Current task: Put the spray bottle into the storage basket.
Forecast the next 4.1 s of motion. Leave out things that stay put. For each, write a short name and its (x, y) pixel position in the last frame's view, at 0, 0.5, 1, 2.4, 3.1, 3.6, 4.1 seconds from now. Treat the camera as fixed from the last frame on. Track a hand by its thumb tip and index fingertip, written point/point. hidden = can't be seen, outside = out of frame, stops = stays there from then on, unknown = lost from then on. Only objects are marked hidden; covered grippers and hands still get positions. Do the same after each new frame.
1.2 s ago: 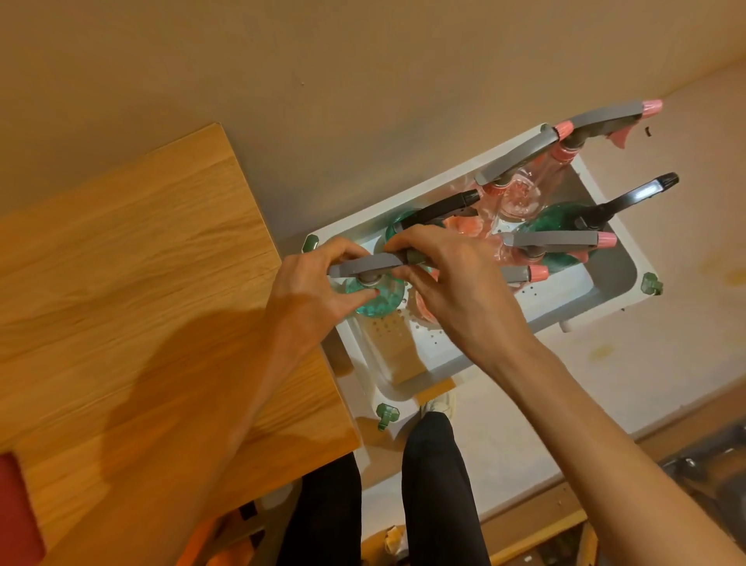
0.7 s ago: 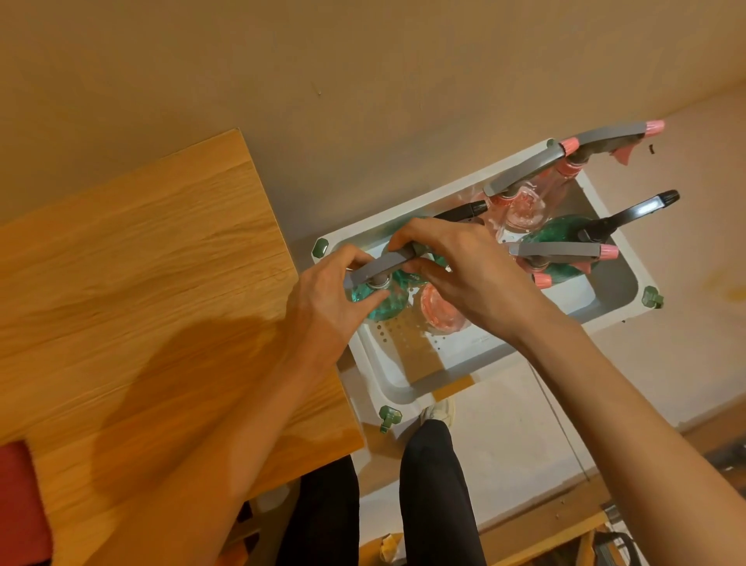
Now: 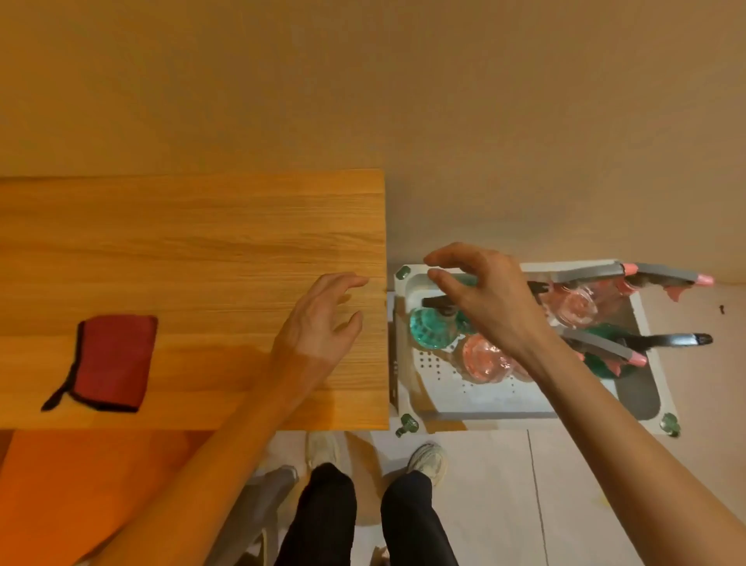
folded red cloth with black trim: (114, 362) (114, 362) (145, 362) (411, 400) (500, 471) (474, 413) (471, 421)
left hand: (358, 314)/(365, 280) (137, 322)/(136, 287) (121, 360)/(92, 335) (372, 431)/(362, 328) (486, 450)/(489, 444) (452, 423)/(461, 395) (462, 445)/(460, 408)
right hand: (431, 268)/(422, 259) (199, 311)/(194, 298) (137, 340)/(122, 328) (449, 394)/(451, 377) (553, 460)/(565, 460) (523, 409)/(510, 402) (500, 433)/(502, 408)

